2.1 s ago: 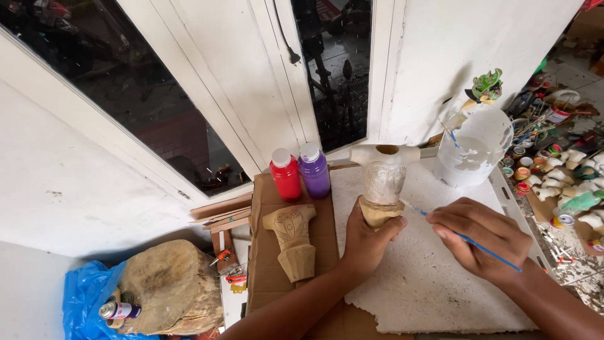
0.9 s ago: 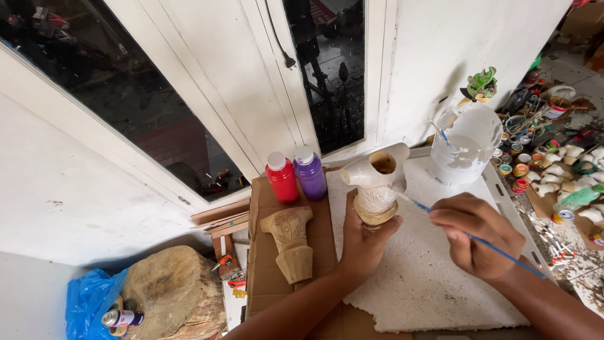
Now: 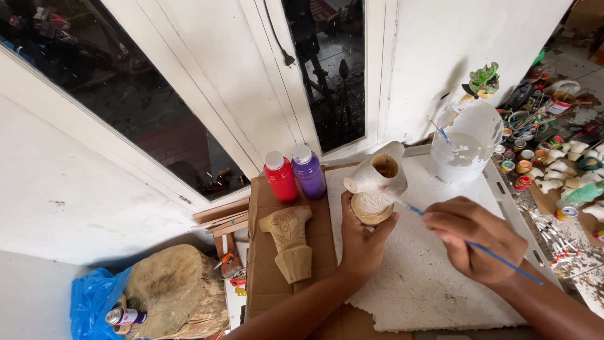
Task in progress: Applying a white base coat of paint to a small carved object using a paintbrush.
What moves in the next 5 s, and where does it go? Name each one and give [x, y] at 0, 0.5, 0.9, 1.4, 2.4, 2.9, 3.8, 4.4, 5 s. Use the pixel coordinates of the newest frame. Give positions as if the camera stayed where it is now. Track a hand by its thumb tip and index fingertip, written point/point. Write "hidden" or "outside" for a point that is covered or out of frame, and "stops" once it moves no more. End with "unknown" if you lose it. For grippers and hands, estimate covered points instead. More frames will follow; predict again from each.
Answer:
white-painted carved wooden torso: [375, 189] [375, 189] [377, 187] [377, 187] [386, 194] [387, 195] [382, 188] stops
thin blue paintbrush: [462, 237] [461, 239] [476, 230] [477, 221] [483, 222] [487, 227] [478, 223] [485, 212] [471, 226]
left hand: [394, 218]/[369, 190] [394, 219]/[370, 190] [395, 217]/[368, 186] [395, 218]/[369, 186] [397, 227]/[378, 190] [399, 229]/[381, 192] [397, 233]/[386, 198] stops
right hand: [435, 231]/[434, 218] [434, 232]/[433, 220] [454, 217]/[448, 215] [454, 206]/[449, 205] [458, 212]/[451, 205] [469, 216]/[456, 212] [460, 214]/[448, 207] [467, 200]/[457, 196] [448, 214]/[443, 208]

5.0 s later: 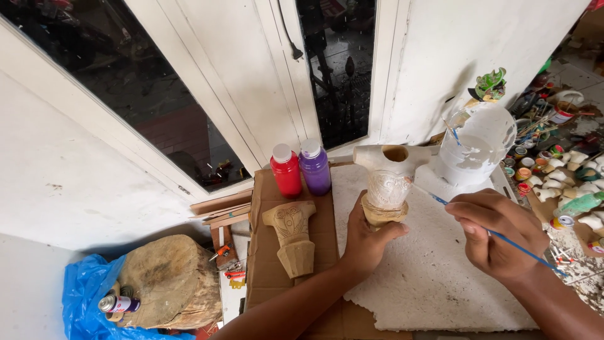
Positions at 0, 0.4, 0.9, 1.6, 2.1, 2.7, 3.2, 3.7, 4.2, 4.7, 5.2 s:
thin blue paintbrush: [483, 228] [483, 233] [488, 233] [496, 227] [495, 227] [481, 231] [472, 234] [483, 229] [459, 239] [465, 236] [452, 251]
left hand: [402, 231]/[393, 199] [403, 230]/[392, 198] [404, 230]/[393, 197] [404, 229]/[394, 197] [403, 230]/[392, 198] [402, 227]/[392, 198] [401, 227]/[391, 197] [404, 227]/[394, 198] [404, 227]/[401, 217] [407, 229]/[402, 216] [407, 231]/[403, 212]
right hand: [460, 215]/[455, 208] [456, 222]/[458, 213] [461, 221]/[464, 213] [467, 211]/[470, 207] [468, 210]/[468, 206] [452, 216]/[452, 210] [442, 224]/[442, 215] [455, 219]/[455, 210] [430, 233]/[429, 223] [433, 231]/[434, 223] [423, 248]/[424, 238]

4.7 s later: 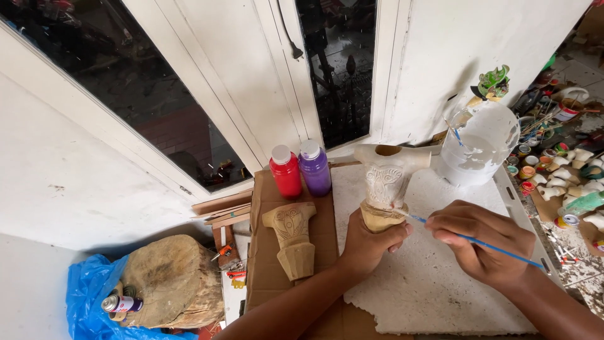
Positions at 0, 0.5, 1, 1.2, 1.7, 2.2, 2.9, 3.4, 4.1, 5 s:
thin blue paintbrush: [465, 237] [452, 251] [484, 235] [485, 228] [470, 225] [466, 229] [476, 228] [471, 232] [463, 237] [446, 241]
left hand: [407, 230]/[402, 217] [408, 232]/[403, 213] [407, 232]/[403, 216] [406, 231]/[403, 215] [405, 221]/[389, 196] [404, 220]/[384, 195] [405, 220]/[384, 194] [403, 219]/[383, 195] [404, 219]/[382, 193] [406, 219]/[380, 190]
right hand: [433, 232]/[434, 224] [423, 249]/[424, 238] [453, 226]/[451, 217] [454, 216]/[458, 209] [445, 215]/[446, 205] [440, 219]/[441, 208] [451, 217]/[450, 208] [443, 223]/[442, 212] [436, 224]/[433, 213] [426, 229]/[422, 219]

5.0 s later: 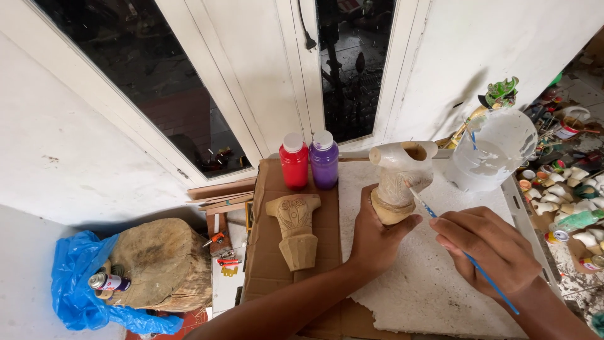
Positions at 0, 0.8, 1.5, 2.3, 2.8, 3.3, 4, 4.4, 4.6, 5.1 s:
white-painted carved wooden torso: [398, 180] [394, 178] [394, 178] [394, 182] [397, 183] [388, 178] [378, 176] [379, 177] [380, 177] [386, 178]
thin blue paintbrush: [460, 246] [459, 245] [493, 232] [499, 230] [501, 206] [468, 194] [460, 202] [462, 196] [464, 208] [468, 210]
left hand: [416, 221]/[392, 189] [415, 217]/[392, 192] [414, 219]/[395, 190] [413, 221]/[398, 193] [410, 228]/[402, 197] [397, 216]/[396, 196] [387, 207]/[394, 204] [388, 207]/[394, 203] [389, 209]/[394, 203] [399, 214]/[394, 198]
right hand: [439, 232]/[436, 221] [436, 235]/[435, 221] [466, 214]/[466, 204] [476, 218]/[463, 211] [480, 196]/[476, 183] [452, 190]/[446, 172] [441, 197]/[430, 186] [443, 189]/[433, 177] [438, 202]/[428, 197] [440, 207]/[433, 205]

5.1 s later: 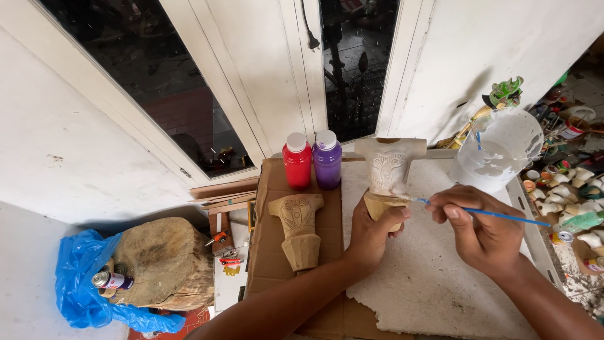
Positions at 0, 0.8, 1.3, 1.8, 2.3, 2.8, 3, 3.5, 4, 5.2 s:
thin blue paintbrush: [472, 210] [472, 217] [464, 220] [463, 219] [460, 222] [462, 212] [464, 227] [469, 224] [488, 217] [501, 197]
left hand: [402, 213]/[397, 198] [413, 213]/[394, 193] [411, 212]/[393, 193] [410, 212]/[393, 193] [410, 213]/[393, 195] [414, 215]/[395, 196] [414, 215]/[395, 195] [415, 216]/[395, 196] [416, 218]/[395, 194] [418, 222]/[398, 193]
right hand: [444, 206]/[437, 204] [446, 204]/[448, 209] [442, 208]/[441, 208] [440, 208]/[441, 207] [435, 210]/[435, 206] [443, 203]/[438, 191] [438, 218]/[434, 208] [443, 214]/[438, 204] [458, 200]/[453, 195] [477, 182]/[474, 175]

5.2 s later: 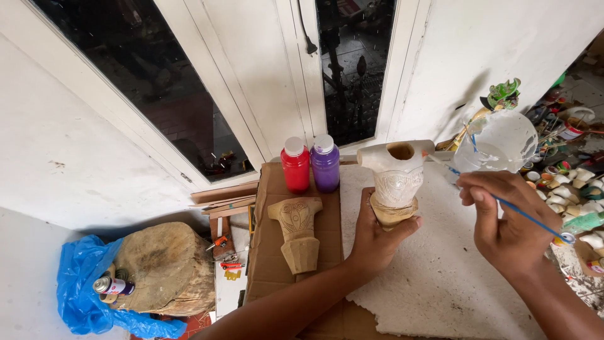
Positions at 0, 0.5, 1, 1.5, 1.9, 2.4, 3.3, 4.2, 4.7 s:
thin blue paintbrush: [496, 198] [507, 206] [499, 213] [489, 207] [483, 224] [487, 219] [479, 225] [501, 221] [479, 227]
right hand: [472, 184]/[469, 177] [483, 190]/[476, 183] [474, 201]/[467, 193] [465, 196]/[460, 194] [458, 214]/[450, 204] [461, 208]/[458, 202] [450, 216]/[448, 204] [471, 209]/[468, 205] [452, 218]/[446, 206]

